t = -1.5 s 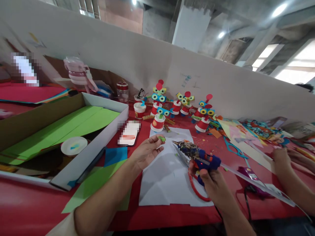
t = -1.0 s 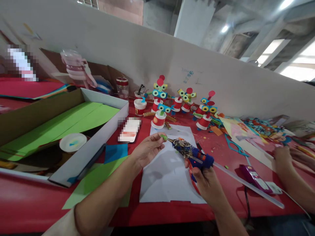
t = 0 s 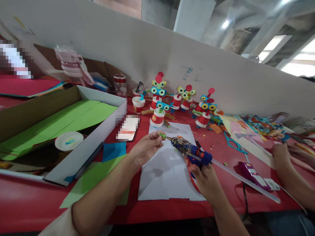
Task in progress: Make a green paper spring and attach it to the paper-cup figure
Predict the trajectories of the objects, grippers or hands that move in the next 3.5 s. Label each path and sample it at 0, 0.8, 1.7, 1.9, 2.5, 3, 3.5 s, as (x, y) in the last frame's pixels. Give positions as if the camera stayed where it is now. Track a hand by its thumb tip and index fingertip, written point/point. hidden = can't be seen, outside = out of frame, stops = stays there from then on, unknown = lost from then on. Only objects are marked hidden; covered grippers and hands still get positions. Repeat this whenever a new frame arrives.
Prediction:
blue hot glue gun: (193, 152) (192, 153) (217, 146) (214, 145) (209, 145) (213, 144) (213, 144)
small green paper spring: (162, 135) (162, 135) (158, 130) (156, 130) (158, 134) (161, 137) (162, 135)
left hand: (165, 138)/(163, 135) (165, 138)/(163, 135) (161, 133)/(158, 129) (162, 134)/(157, 130) (161, 135)/(159, 132) (159, 138)/(162, 134) (159, 137)/(160, 125)
right hand: (191, 165)/(184, 165) (190, 166)/(183, 164) (216, 150)/(219, 148) (214, 149)/(217, 148) (212, 150)/(215, 147) (165, 140)/(162, 133) (164, 137)/(161, 134)

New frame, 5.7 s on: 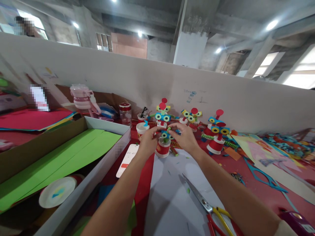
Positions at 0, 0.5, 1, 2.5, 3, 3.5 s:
left hand: (161, 134)/(165, 129) (162, 134)/(164, 129) (164, 135)/(164, 128) (168, 139)/(165, 127) (167, 149)/(162, 127) unknown
right hand: (169, 131)/(167, 128) (171, 130)/(168, 126) (171, 135)/(168, 129) (171, 139)/(170, 130) (171, 140)/(169, 130) (176, 143)/(177, 129)

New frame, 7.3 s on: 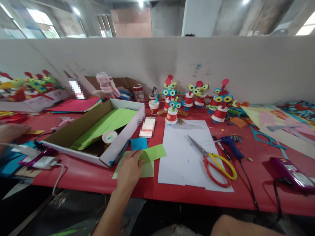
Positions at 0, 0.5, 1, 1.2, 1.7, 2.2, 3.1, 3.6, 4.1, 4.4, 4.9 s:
green paper strip: (154, 153) (151, 153) (151, 152) (151, 150) (160, 154) (155, 157) (170, 145) (152, 155) (154, 148) (153, 146) (156, 145)
pale green paper sheet: (137, 168) (137, 168) (137, 168) (137, 168) (137, 168) (137, 168) (141, 156) (137, 148) (141, 159) (137, 157) (129, 159)
small blue paper piece: (139, 144) (139, 144) (139, 144) (139, 144) (139, 144) (139, 144) (151, 144) (142, 139) (148, 145) (147, 143) (150, 146)
left hand: (140, 158)/(142, 150) (140, 158)/(141, 152) (140, 158)/(141, 151) (142, 156)/(143, 150) (149, 165)/(148, 156) (141, 166)/(143, 158) (144, 160)/(145, 151) (136, 155)/(137, 152) (141, 160)/(145, 149) (133, 134)/(138, 133) (123, 134)/(122, 128)

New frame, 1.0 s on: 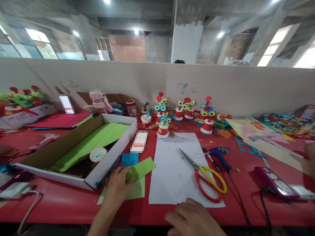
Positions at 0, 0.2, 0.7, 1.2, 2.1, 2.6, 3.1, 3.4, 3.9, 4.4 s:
green paper strip: (142, 168) (142, 166) (151, 170) (146, 174) (162, 160) (143, 172) (146, 164) (144, 162) (148, 160) (148, 160)
pale green paper sheet: (128, 187) (128, 187) (128, 187) (128, 187) (128, 173) (126, 164) (129, 175) (126, 172) (119, 177) (119, 177)
small blue paper piece: (130, 159) (130, 159) (130, 159) (130, 159) (140, 160) (132, 154) (138, 160) (138, 158) (142, 162) (142, 162)
left hand: (130, 176)/(132, 168) (132, 174)/(134, 167) (139, 183)/(139, 173) (130, 185)/(133, 175) (134, 178)/(136, 168) (125, 172)/(127, 169) (131, 178)/(135, 165) (124, 151)/(128, 149) (112, 151)/(112, 144) (133, 147)/(132, 138)

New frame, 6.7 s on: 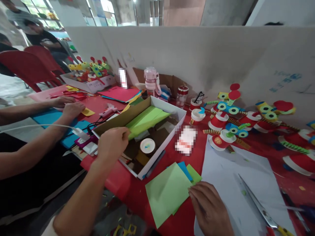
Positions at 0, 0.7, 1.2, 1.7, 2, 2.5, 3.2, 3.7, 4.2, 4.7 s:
pale green paper sheet: (167, 193) (167, 193) (167, 193) (167, 193) (167, 193) (167, 193) (167, 193) (167, 193) (170, 185) (167, 198)
large bright green paper sheets: (146, 121) (126, 110) (141, 121) (142, 122) (142, 122) (141, 117) (144, 121) (150, 122) (150, 125) (150, 127)
large red paper sheet: hidden hidden hidden hidden hidden hidden (160, 129) (160, 129) (154, 134) (146, 139)
left hand: (126, 133)/(129, 134) (103, 119)/(104, 121) (125, 131)/(120, 137) unknown
right hand: (194, 195)/(187, 192) (179, 183)/(175, 182) (181, 183)/(178, 181) (182, 186)/(177, 186) (185, 192)/(180, 191) (185, 210)/(178, 208) (187, 209)/(179, 210) (186, 209)/(178, 210) (188, 204)/(178, 193) (185, 212)/(172, 195)

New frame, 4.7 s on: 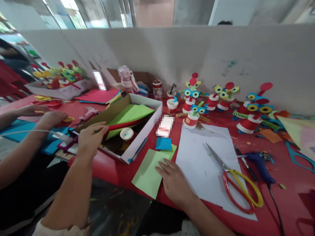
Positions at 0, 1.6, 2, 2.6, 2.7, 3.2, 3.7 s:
pale green paper sheet: (152, 171) (147, 163) (142, 151) (129, 120) (128, 120) (133, 120) (133, 120)
large bright green paper sheets: (129, 117) (125, 124) stops
large red paper sheet: (123, 125) (182, 192) (183, 180) (184, 174) (184, 175) (188, 204) (187, 206)
left hand: (106, 126)/(107, 129) (145, 178)/(146, 168) unknown
right hand: (166, 176)/(154, 166) (211, 217)/(202, 199) (208, 216)/(202, 195) (263, 195)/(241, 185) (275, 196)/(239, 185) (215, 206)/(209, 193) (229, 220)/(216, 199)

